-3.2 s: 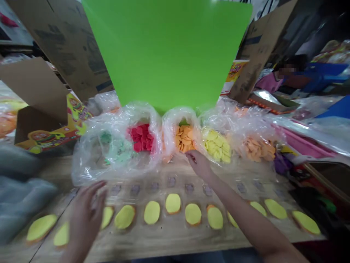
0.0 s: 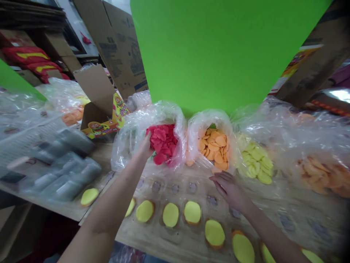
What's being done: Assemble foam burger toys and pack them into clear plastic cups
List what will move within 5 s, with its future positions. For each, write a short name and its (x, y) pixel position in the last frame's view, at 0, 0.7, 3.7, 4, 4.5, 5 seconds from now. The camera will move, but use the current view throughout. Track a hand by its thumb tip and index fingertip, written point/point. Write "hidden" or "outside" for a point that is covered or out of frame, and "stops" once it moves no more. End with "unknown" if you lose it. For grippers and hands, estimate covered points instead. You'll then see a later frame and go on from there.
bunch of red foam slices: (159, 140) (207, 196) outside outside outside outside
left hand: (150, 129)/(158, 131) (203, 183)/(210, 183) outside outside outside outside
right hand: (216, 182)/(210, 181) (223, 202)/(217, 193) outside outside outside outside

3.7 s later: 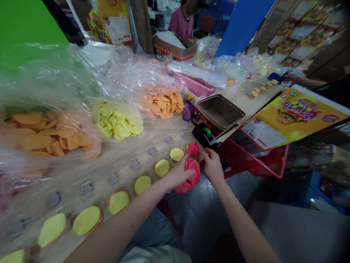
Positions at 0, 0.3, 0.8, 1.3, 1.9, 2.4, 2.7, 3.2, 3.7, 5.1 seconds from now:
bunch of red foam slices: (188, 176) (178, 179) (164, 186) (163, 193) (164, 185) (161, 190) (168, 187) (173, 182) (172, 182) (146, 214)
red foam slice: hidden hidden hidden hidden (184, 179) (182, 152) (176, 154) stops
left hand: (193, 168)/(192, 156) (172, 167)/(181, 167) (160, 178)/(171, 176) (165, 174)/(173, 177) (164, 172)/(170, 171) (160, 181)/(165, 174) (171, 180)/(167, 162) (179, 176)/(176, 155) (179, 180)/(178, 158) (153, 189)/(162, 194)
right hand: (207, 160)/(199, 149) (202, 159)/(196, 148) (175, 175)/(173, 169) (173, 201)/(164, 198) (187, 178)/(183, 176) (185, 145)/(187, 138) (177, 149)/(178, 141) (191, 165)/(183, 155) (188, 164)/(179, 156) (155, 221)/(140, 226)

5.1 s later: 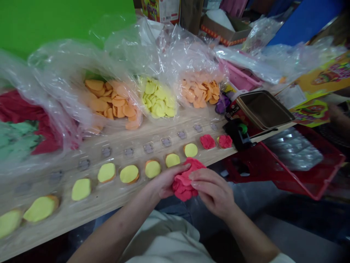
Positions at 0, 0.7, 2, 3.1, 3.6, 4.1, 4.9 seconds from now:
bunch of red foam slices: (186, 180) (184, 181) (190, 183) (160, 206) (164, 197) (167, 193) (163, 192)
red foam slice: hidden hidden hidden (181, 158) (171, 158) stops
left hand: (189, 164)/(196, 171) (188, 171)/(186, 157) (201, 176)/(195, 157) (157, 189)/(166, 185) (167, 184)/(167, 166) (172, 179)/(168, 160) (166, 180)/(165, 167)
right hand: (198, 187)/(192, 185) (194, 142)/(193, 137) (207, 152)/(201, 140) (185, 153)/(185, 146) (172, 155)/(171, 151) (185, 171)/(176, 160) (183, 165)/(174, 153)

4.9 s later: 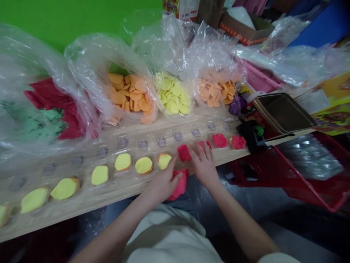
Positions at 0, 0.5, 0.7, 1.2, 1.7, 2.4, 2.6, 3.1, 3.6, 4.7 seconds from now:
bunch of red foam slices: (178, 185) (161, 185) (159, 182) (130, 197) (150, 202) (155, 201) (140, 194) (115, 213) hidden (106, 195)
red foam slice: hidden hidden (178, 168) (183, 157) (165, 159) (168, 160) stops
left hand: (182, 174)/(180, 161) (160, 178)/(164, 173) (155, 178)/(157, 175) (125, 191)/(130, 184) (154, 193)/(156, 167) (161, 193)/(165, 168) (135, 184)/(143, 167) (118, 199)/(123, 179) (133, 198)/(134, 175) (94, 194)/(105, 178)
right hand: (197, 161)/(189, 149) (178, 164)/(179, 163) (181, 160)/(182, 160) (187, 153)/(189, 148) (170, 160)/(166, 151) (176, 163)/(170, 153) (150, 177)/(147, 177) (138, 164)/(136, 163) (156, 172)/(149, 161) (115, 181)/(117, 179)

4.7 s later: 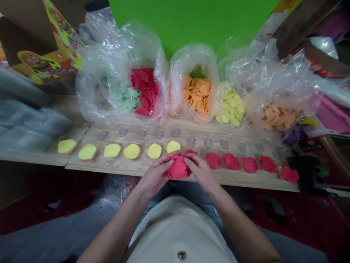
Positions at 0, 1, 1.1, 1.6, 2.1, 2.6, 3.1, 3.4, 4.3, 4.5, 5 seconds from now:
bunch of red foam slices: (178, 167) (164, 171) (167, 167) (154, 169) (151, 163) hidden hidden hidden hidden hidden hidden
red foam slice: hidden hidden hidden hidden hidden (161, 151) (148, 151) stops
red foam slice: hidden hidden hidden hidden hidden (140, 166) (139, 177) (136, 171) (127, 154) (130, 151) (134, 153)
left hand: (174, 161)/(178, 153) (167, 169)/(167, 152) (169, 166)/(166, 148) (150, 155)/(162, 157) (144, 163)/(154, 160) (127, 161)/(136, 160) (139, 172)/(140, 155) (146, 172)/(145, 151) (121, 153)/(123, 142) (113, 153)/(114, 145) (130, 167)/(127, 149)
right hand: (187, 159)/(183, 158) (174, 145)/(173, 141) (180, 148)/(176, 140) (158, 162)/(154, 159) (161, 152)/(159, 144) (164, 143)/(160, 145) (155, 159)/(150, 151) (161, 166)/(151, 158) (127, 152)/(130, 151) (131, 150)/(130, 146) (138, 158)/(132, 148)

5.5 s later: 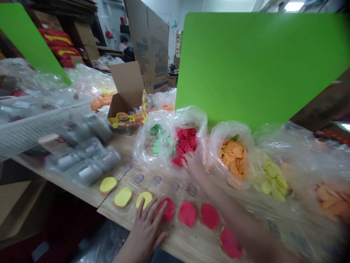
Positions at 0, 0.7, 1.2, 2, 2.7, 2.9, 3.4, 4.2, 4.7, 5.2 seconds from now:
small bunch of red foam slices: hidden (184, 167) (171, 201) (163, 211) (157, 213) (154, 208) (157, 215) (163, 205) (161, 211) (167, 219)
left hand: (164, 231)/(169, 206) (181, 160)/(190, 164) (168, 195)/(174, 185) (152, 205)/(158, 203) (143, 203)/(143, 198) (139, 201)/(142, 189) (140, 219)/(135, 198) (145, 218)/(146, 199) (148, 225)/(146, 204) (147, 225)/(145, 210)
right hand: (185, 160)/(183, 158) (187, 163)/(183, 161) (179, 201)/(177, 199) (176, 199)/(175, 196) (144, 203)/(149, 205) (148, 202)/(152, 200) (144, 200)/(145, 200) (156, 215)/(148, 201) (164, 201)/(163, 191) (175, 215)/(173, 202)

